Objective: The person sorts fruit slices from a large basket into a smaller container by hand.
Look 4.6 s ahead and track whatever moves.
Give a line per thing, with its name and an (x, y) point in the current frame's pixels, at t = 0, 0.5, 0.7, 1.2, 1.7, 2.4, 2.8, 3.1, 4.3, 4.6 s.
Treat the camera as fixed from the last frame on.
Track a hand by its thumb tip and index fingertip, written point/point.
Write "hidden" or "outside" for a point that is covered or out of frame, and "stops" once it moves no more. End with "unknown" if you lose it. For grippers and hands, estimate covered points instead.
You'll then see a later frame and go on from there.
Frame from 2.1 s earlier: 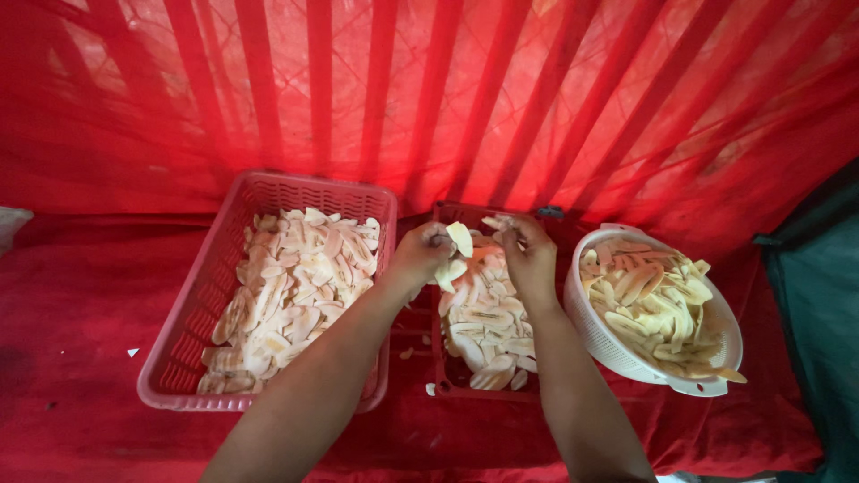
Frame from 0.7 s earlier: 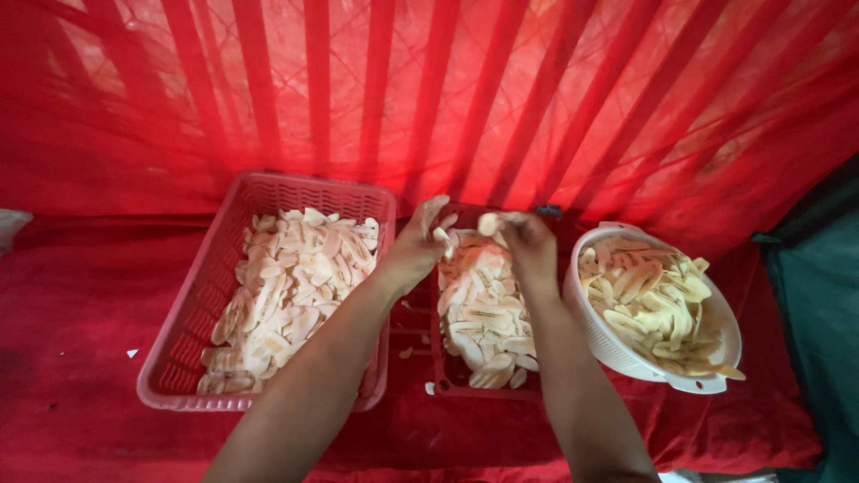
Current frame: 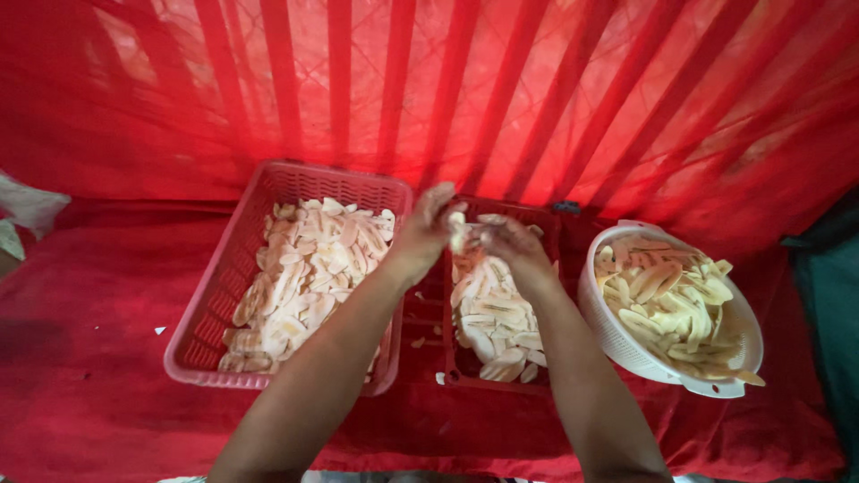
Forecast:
handful of banana slices: (458, 231) (524, 215) (529, 227) (520, 232) hidden hidden hidden hidden hidden hidden
handful of banana slices: hidden hidden hidden hidden (355, 219) (457, 243) (450, 237) (461, 266) (461, 270) (454, 245)
left hand: (454, 229)/(449, 187) (376, 215)/(360, 197) (312, 275)/(301, 267) (301, 268)/(289, 265) (356, 230)/(344, 207) (455, 241)/(463, 229) (451, 234)/(459, 216) (465, 264)/(481, 244) (466, 262)/(478, 245) (449, 226)/(459, 219)
right hand: (486, 240)/(482, 225) (519, 231)/(518, 208) (523, 234)/(531, 200) (512, 236)/(518, 208) (493, 235)/(498, 212) (466, 248)/(475, 225) (514, 227)/(516, 211) (478, 241)/(478, 226) (531, 215)/(525, 211) (479, 257)/(475, 237)

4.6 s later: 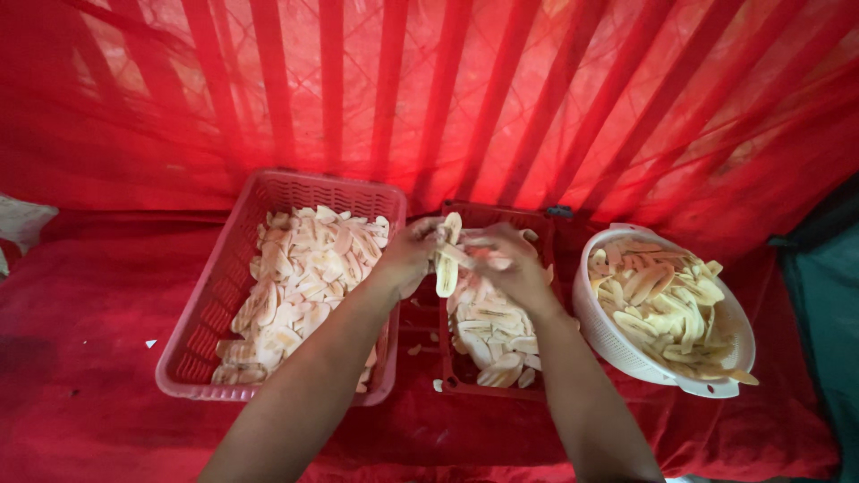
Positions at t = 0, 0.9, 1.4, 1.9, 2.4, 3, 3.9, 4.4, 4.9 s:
handful of banana slices: (450, 252) (452, 247) (448, 240) (455, 241) (454, 241) (442, 228) (461, 254) (461, 261) (457, 253)
left hand: (444, 233)/(455, 226) (455, 256)/(459, 216) (442, 247)/(452, 211) (453, 249)/(458, 211) (448, 251)/(457, 212) (438, 243)/(444, 201) (456, 242)/(473, 228) (460, 250)/(472, 227) (454, 242)/(455, 214)
right hand: (474, 264)/(470, 244) (480, 254)/(478, 238) (527, 229)/(517, 231) (462, 254)/(465, 241) (462, 254)/(466, 243) (492, 243)/(488, 239) (532, 220)/(538, 207) (481, 246)/(484, 235) (460, 266)/(459, 237)

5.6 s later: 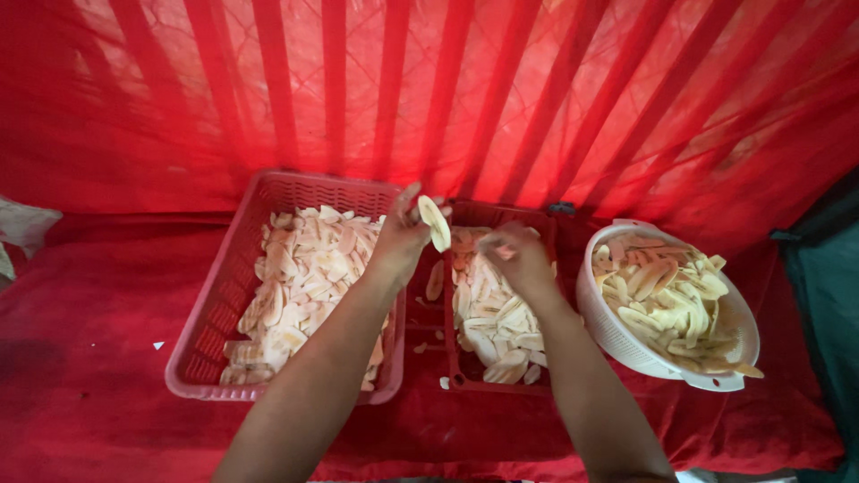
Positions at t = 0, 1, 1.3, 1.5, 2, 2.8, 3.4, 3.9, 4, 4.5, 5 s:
handful of banana slices: (435, 223) (406, 211) (401, 206) (401, 207) (400, 207) (401, 210) (402, 208) (406, 209) (406, 210) (431, 218) hidden
left hand: (432, 228)/(419, 185) (403, 217)/(385, 178) (398, 211)/(379, 172) (398, 215)/(378, 174) (398, 215)/(378, 175) (398, 216)/(379, 177) (398, 215)/(378, 176) (402, 215)/(383, 175) (403, 215)/(384, 177) (432, 226)/(421, 183) (395, 263)/(399, 254)
right hand: (481, 250)/(483, 242) (434, 293)/(425, 269) (439, 292)/(434, 289) (423, 280)/(416, 270) (443, 292)/(437, 274) (431, 306)/(425, 282) (443, 247)/(453, 247) (472, 248)/(471, 238) (463, 254)/(459, 240) (451, 225)/(446, 215) (514, 291)/(518, 277)

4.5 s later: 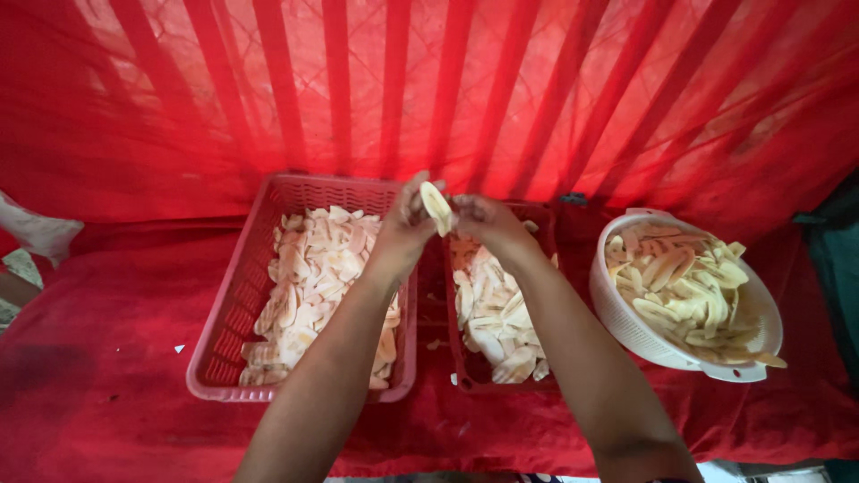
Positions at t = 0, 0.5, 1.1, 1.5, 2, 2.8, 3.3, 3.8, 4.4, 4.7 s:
handful of banana slices: hidden hidden hidden hidden (371, 293) (476, 220) (471, 233) (468, 232) (483, 246) (501, 236)
left hand: (438, 216)/(425, 173) (401, 255)/(405, 245) (383, 370)/(387, 307) (381, 337)/(386, 296) (365, 297)/(374, 287) (459, 218)/(479, 211) (466, 227)/(485, 224) (461, 235)/(482, 223) (479, 248)/(489, 240) (471, 241)/(476, 239)
right hand: (456, 215)/(451, 204) (524, 278)/(527, 265) (522, 279)/(523, 270) (520, 283)/(519, 274) (516, 283)/(517, 275) (525, 205)/(525, 183) (484, 256)/(493, 229) (541, 252)/(545, 228) (505, 250)/(505, 240) (539, 233)/(536, 225)

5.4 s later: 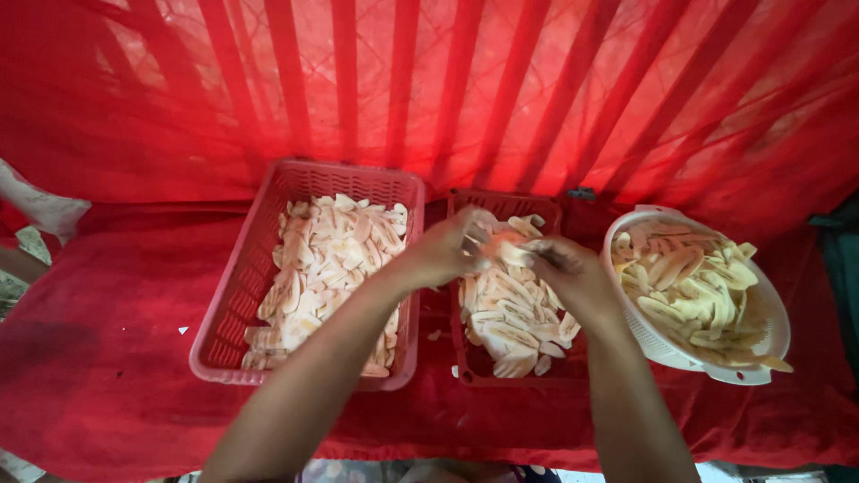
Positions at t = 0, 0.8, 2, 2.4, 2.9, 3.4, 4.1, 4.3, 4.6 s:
handful of banana slices: hidden hidden (371, 329) (397, 232) (472, 213) (463, 202) (482, 209) (493, 220) (503, 227)
left hand: (485, 259)/(494, 226) (393, 338)/(386, 288) (365, 348)/(384, 331) (394, 225)/(382, 205) (465, 205)/(468, 201) (457, 202)/(460, 194) (473, 214)/(477, 210) (479, 223)/(482, 218) (481, 229)/(476, 224)
right hand: (529, 259)/(525, 248) (542, 259)/(543, 255) (542, 267)/(541, 261) (521, 261)/(519, 247) (500, 226)/(498, 218) (532, 221)/(526, 218) (547, 211)/(544, 204) (527, 221)/(523, 211) (524, 222)/(521, 216)

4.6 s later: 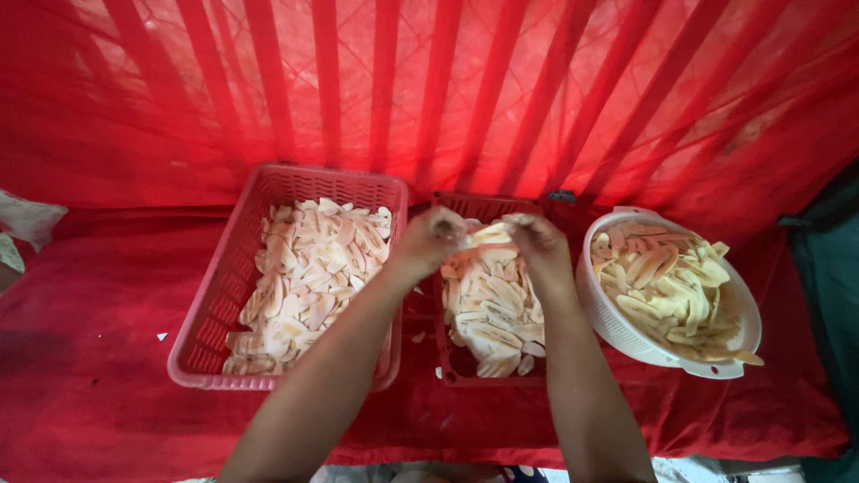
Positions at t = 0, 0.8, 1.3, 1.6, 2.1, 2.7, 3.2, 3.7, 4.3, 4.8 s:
handful of banana slices: hidden hidden hidden hidden hidden (350, 324) (339, 275) (462, 242) (442, 225) (441, 230)
left hand: (468, 237)/(463, 231) (349, 379)/(366, 320) (352, 359)/(365, 299) (341, 359)/(360, 298) (337, 352)/(368, 306) (334, 338)/(357, 326) (335, 275)/(345, 263) (456, 245)/(471, 228) (443, 227)/(452, 210) (437, 226)/(454, 208)
right hand: (511, 230)/(508, 224) (506, 231)/(502, 229) (502, 234)/(499, 231) (501, 235)/(499, 232) (501, 235)/(500, 233) (501, 235)/(500, 232) (492, 239)/(492, 237) (487, 242)/(487, 227) (507, 223)/(499, 213) (525, 219)/(514, 210)

